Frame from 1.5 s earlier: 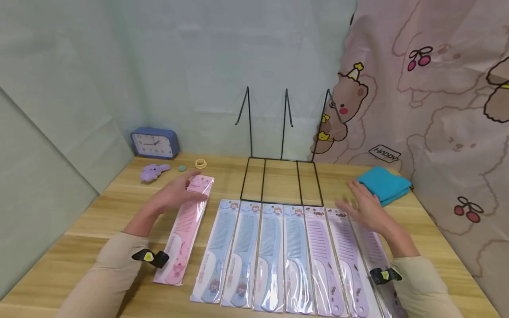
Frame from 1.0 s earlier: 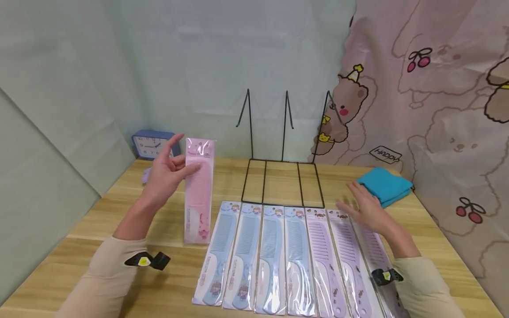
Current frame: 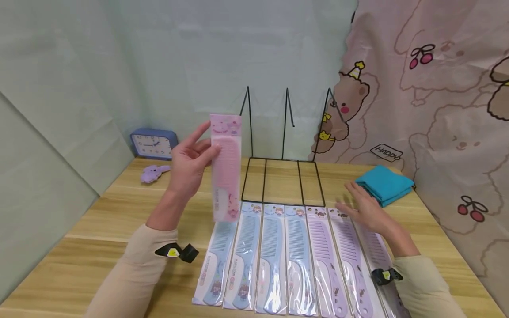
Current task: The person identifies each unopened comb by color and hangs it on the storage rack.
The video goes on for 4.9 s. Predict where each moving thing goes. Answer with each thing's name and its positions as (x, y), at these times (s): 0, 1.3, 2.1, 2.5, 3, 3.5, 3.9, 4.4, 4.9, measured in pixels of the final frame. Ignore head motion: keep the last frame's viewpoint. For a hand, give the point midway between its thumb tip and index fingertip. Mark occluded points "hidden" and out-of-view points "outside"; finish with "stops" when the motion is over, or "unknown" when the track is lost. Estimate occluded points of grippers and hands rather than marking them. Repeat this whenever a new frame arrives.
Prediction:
packaged pink comb: (226, 168) (235, 166) (238, 165) (240, 164) (242, 159) (247, 141) (247, 133) stops
left hand: (204, 133) (216, 132) (219, 137) (220, 135) (224, 129) (230, 117) (231, 114) (221, 128) (219, 173)
right hand: (334, 193) (311, 197) (311, 198) unknown

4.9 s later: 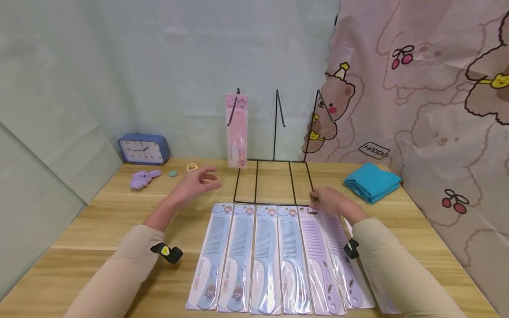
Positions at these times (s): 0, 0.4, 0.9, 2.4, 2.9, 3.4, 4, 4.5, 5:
packaged blue comb: (211, 254) (211, 254) (211, 254) (207, 227) (239, 197) (268, 181) (276, 177) (280, 158) (277, 145)
left hand: (210, 176) (208, 204) (212, 217) (204, 199) (227, 174) (258, 160) (264, 155) (264, 140) (265, 131)

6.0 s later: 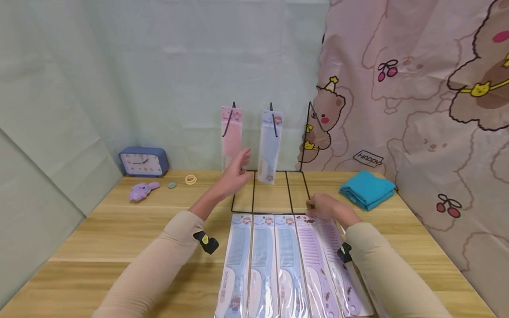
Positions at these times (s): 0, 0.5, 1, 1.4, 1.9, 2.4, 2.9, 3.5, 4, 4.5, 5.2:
packaged blue comb: (235, 266) (235, 266) (235, 266) (234, 265) (221, 265) (220, 264) (218, 256) (239, 227) (262, 202) (268, 193) (274, 183)
left hand: (243, 160) (230, 201) (230, 220) (233, 224) (229, 227) (220, 227) (222, 221) (227, 197) (248, 172) (253, 163) (257, 155)

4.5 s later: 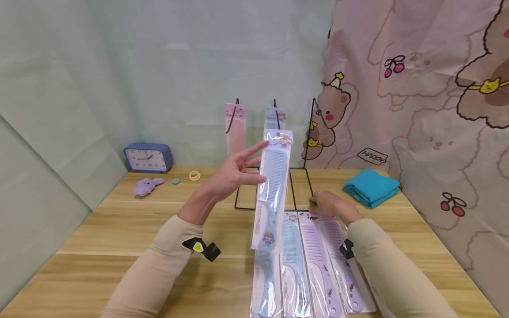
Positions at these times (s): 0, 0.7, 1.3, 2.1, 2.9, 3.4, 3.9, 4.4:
packaged blue comb: (272, 191) (278, 180) (280, 160) (274, 148) (269, 144) stops
packaged blue comb: (266, 273) (266, 273) (266, 273) (266, 273) (266, 273) (266, 273) (266, 273) (260, 264)
left hand: (257, 161) (261, 152) (262, 138) (260, 134) (250, 144) (252, 174) (253, 212) (257, 221)

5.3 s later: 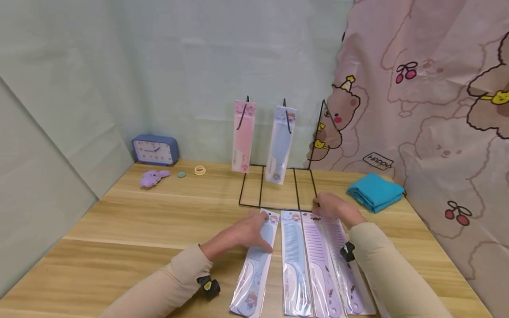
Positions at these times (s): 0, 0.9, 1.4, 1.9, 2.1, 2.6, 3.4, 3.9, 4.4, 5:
packaged blue comb: (257, 261) (252, 243) (274, 203) (286, 187) (288, 183) (285, 167) (287, 148) (289, 141) stops
left hand: (262, 234) (250, 212) (261, 183) (269, 168) (271, 165) (267, 153) (269, 138) (265, 145) (269, 172) (286, 214)

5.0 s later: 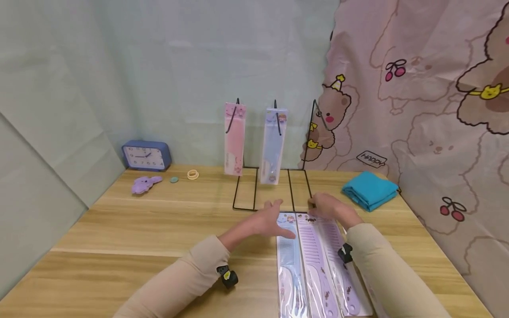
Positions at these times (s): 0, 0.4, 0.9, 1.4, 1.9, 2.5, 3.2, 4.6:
packaged blue comb: (290, 265) (290, 265) (290, 266) (278, 267) (268, 266) (260, 263) (267, 198) (274, 162)
left hand: (280, 216) (282, 224) (283, 228) (280, 234) (272, 239) (259, 235) (255, 188) (261, 156)

